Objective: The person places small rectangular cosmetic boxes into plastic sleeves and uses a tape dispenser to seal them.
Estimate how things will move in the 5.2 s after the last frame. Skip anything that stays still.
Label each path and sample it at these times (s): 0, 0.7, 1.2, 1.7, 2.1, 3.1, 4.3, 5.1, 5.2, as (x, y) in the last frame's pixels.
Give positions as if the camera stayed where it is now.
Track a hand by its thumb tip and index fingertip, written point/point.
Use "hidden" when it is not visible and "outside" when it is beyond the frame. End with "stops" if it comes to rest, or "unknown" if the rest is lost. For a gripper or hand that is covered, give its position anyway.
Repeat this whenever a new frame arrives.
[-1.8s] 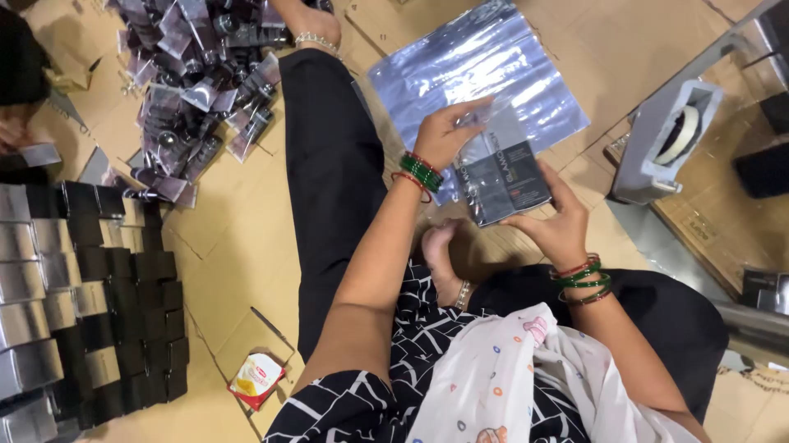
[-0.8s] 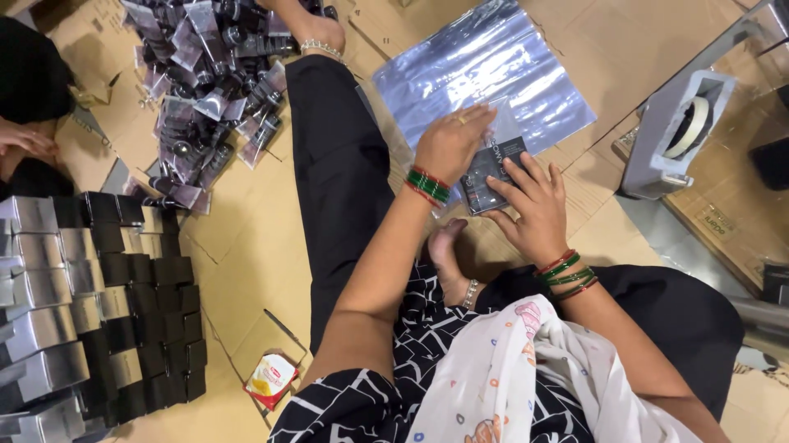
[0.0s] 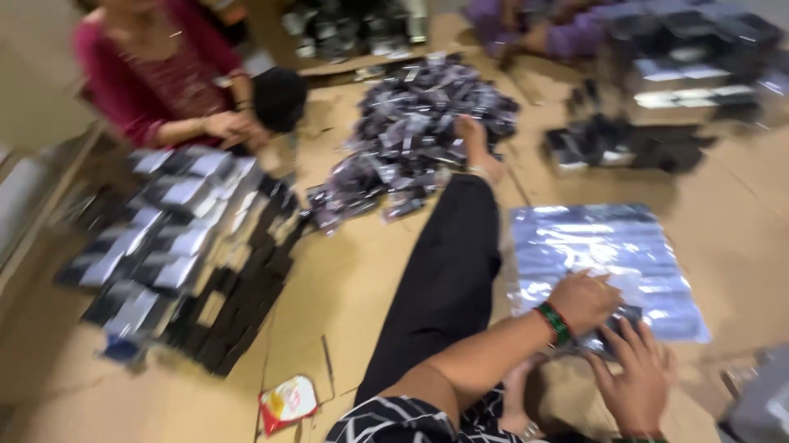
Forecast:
black and silver cosmetic boxes in a plastic sleeve: (607, 322) (614, 304) (652, 291) (645, 300) (623, 309) (646, 301) (668, 315) (668, 313) (681, 313)
left hand: (610, 311)/(616, 301) (626, 356)/(644, 282) (645, 344)/(660, 280) (634, 348)/(652, 283) (617, 358)/(632, 291) (628, 353)/(644, 285) (642, 365)/(661, 297) (654, 362)/(660, 289) (689, 366)/(698, 297)
right hand: (585, 351)/(604, 325) (616, 346)/(659, 329) outside outside outside outside outside outside outside

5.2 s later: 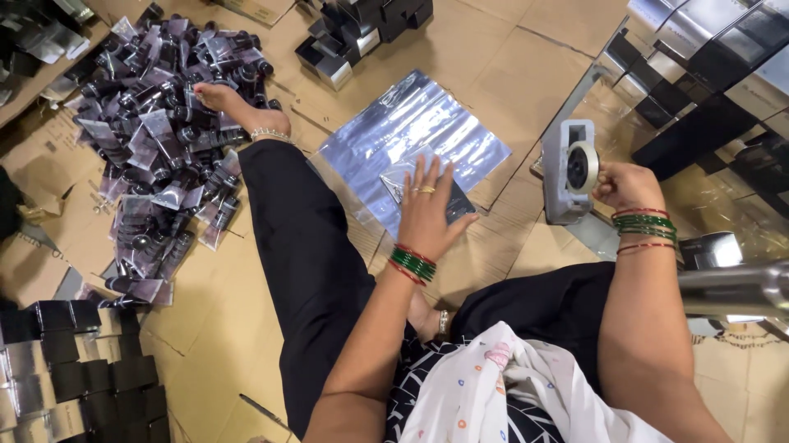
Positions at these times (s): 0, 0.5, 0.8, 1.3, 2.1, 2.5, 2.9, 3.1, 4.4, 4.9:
black and silver cosmetic boxes in a plastic sleeve: (434, 194) (390, 209) stops
roll of clear tape on a black core: (581, 167) (468, 231) (435, 246) (455, 233) (464, 213) (452, 224) (436, 238) (432, 249) (408, 235) (403, 240)
left hand: (478, 217)/(449, 160) (472, 211)/(465, 189) (442, 206)/(446, 192) (432, 202)/(447, 191) (467, 238)/(465, 212) (419, 200)/(432, 190) (428, 218)/(434, 183) (455, 252)/(453, 207) (423, 223)/(422, 197) (422, 221)/(423, 197)
right hand: (606, 165)/(600, 170) (538, 221)/(509, 216) (507, 224)/(488, 213) (514, 206)/(492, 212) (529, 204)/(503, 212) (515, 210)/(495, 220) (500, 221)/(483, 228) (486, 234)/(474, 233) (488, 223)/(466, 225) (475, 234)/(437, 226)

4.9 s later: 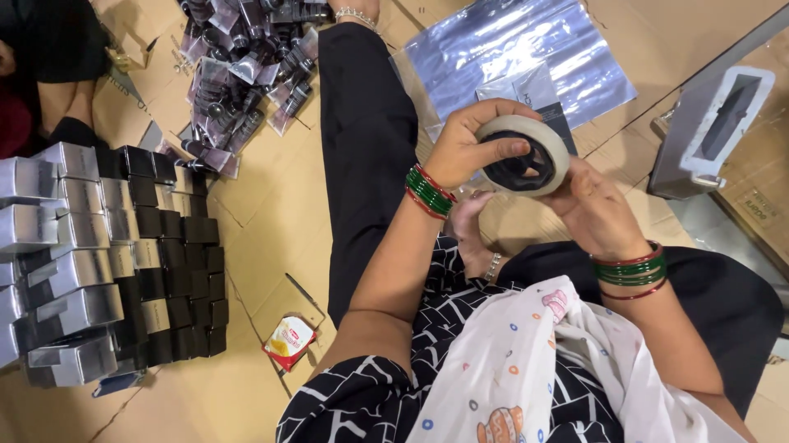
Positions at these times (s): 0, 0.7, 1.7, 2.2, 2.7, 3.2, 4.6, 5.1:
roll of clear tape on a black core: (520, 156) (518, 142) (508, 147) (505, 154) (533, 163) (703, 130) (737, 90) (752, 106)
left hand: (524, 147)/(532, 117) (510, 115)/(516, 97) (512, 140)/(517, 110) (512, 151)/(517, 122) (526, 170)/(533, 133) (684, 110)/(719, 103) (747, 119)/(722, 54) (749, 136)/(755, 56)
right hand: (585, 173)/(536, 156) (531, 196)/(525, 167) (591, 164)/(555, 163) (555, 189)/(549, 189) (574, 199)/(576, 201) (708, 167)/(702, 172) (734, 160)/(724, 162) (724, 156)/(716, 160)

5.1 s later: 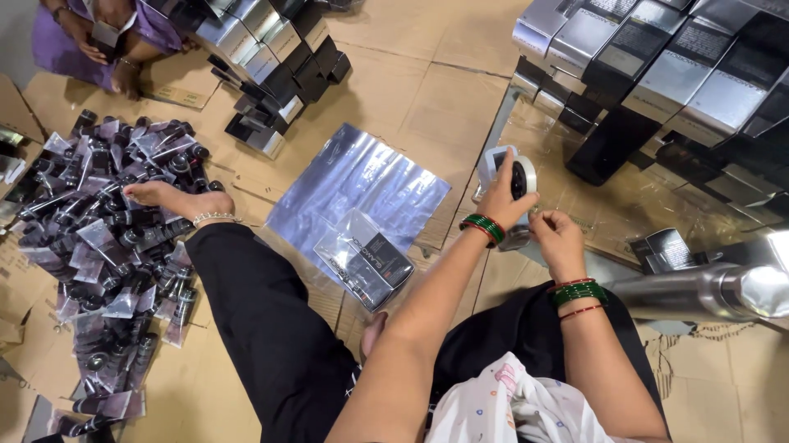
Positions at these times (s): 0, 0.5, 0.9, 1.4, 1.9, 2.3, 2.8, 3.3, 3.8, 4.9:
roll of clear tape on a black core: (523, 180) (522, 187) (514, 192) (518, 185) (498, 184) stops
grey tape dispenser: (503, 194) (503, 194) (511, 201) (512, 182) (505, 200) (507, 196) (498, 183) (489, 202) (493, 187) (500, 188)
left hand: (536, 197)/(506, 147) (532, 200)/(519, 166) (517, 205)/(516, 176) (522, 229)/(517, 174) (524, 250)/(518, 184) (519, 249)/(519, 174) (485, 225)/(512, 160) (524, 242)/(487, 180) (526, 234)/(498, 167) (525, 234)/(503, 163)
right hand: (533, 214)/(532, 216) (531, 223)/(529, 230) (532, 232)/(532, 225) (538, 224)/(540, 209) (537, 230)/(540, 215) (539, 221)/(542, 209) (514, 212)/(518, 198) (532, 234)/(541, 214) (546, 232)/(545, 224) (541, 229)/(545, 231)

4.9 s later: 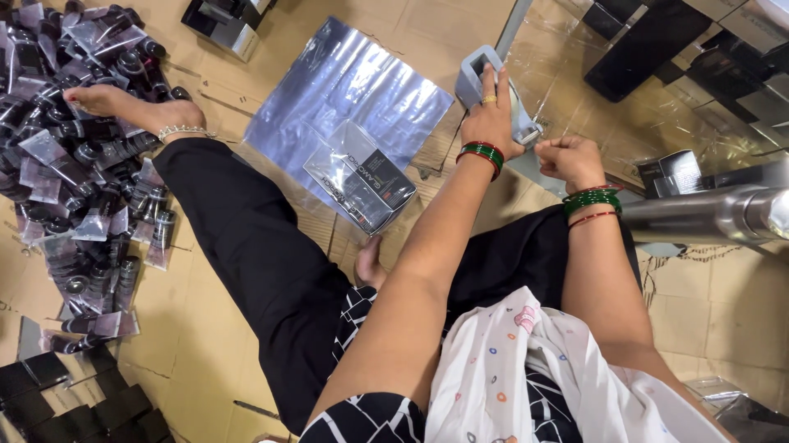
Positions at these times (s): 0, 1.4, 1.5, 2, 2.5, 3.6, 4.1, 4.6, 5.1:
black and silver cosmetic boxes in a plastic sleeve: (361, 180) (361, 180) (361, 180) (367, 172) (375, 177) (380, 165) (376, 160) (369, 169) (367, 186)
left hand: (519, 152)/(500, 67) (482, 205)/(473, 175) (387, 194)/(329, 163) (328, 155)/(324, 133) (344, 171)/(343, 137) (364, 146)/(341, 115) (358, 140)/(340, 114) (347, 161)/(327, 139) (304, 200)/(304, 168)
right hand: (536, 146)/(540, 148) (556, 126)/(555, 125) (555, 132)/(553, 128) (539, 135)/(541, 133) (385, 155)/(385, 150) (364, 156)/(374, 141) (373, 167)/(388, 154) (435, 176)/(433, 195) (413, 178)/(397, 187)

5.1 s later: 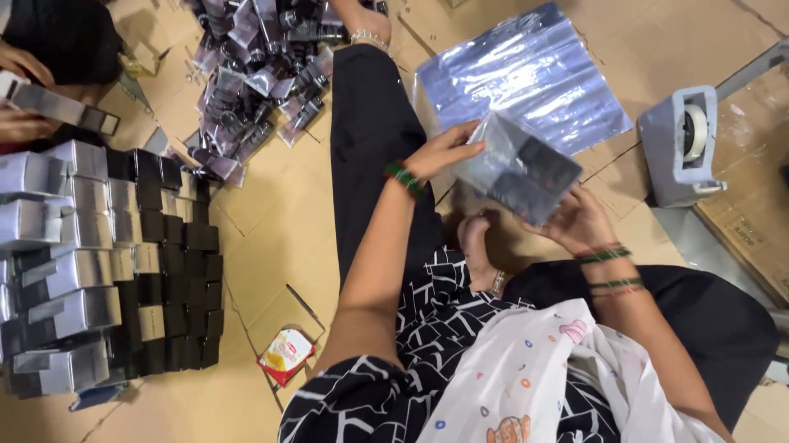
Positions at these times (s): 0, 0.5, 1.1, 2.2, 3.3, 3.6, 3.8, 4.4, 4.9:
black and silver cosmetic boxes in a plastic sleeve: (518, 170) (582, 161) (548, 171) (551, 172) (551, 175) (556, 169) (554, 169) (543, 170) (540, 164)
left hand: (478, 147)/(478, 125) (542, 157)/(532, 113) (524, 128)/(527, 115) (512, 68)/(496, 80) (532, 122)/(507, 96) (521, 63)/(517, 46) (542, 120)/(498, 71) (532, 116)/(534, 114) (518, 78)/(504, 61)
right hand: (580, 182)/(545, 185) (567, 222)/(603, 172) (544, 232)/(606, 159) (536, 216)/(567, 174) (538, 218)/(566, 177) (541, 215)/(570, 176) (541, 213)/(569, 172) (524, 219)/(560, 172) (521, 219)/(555, 172)

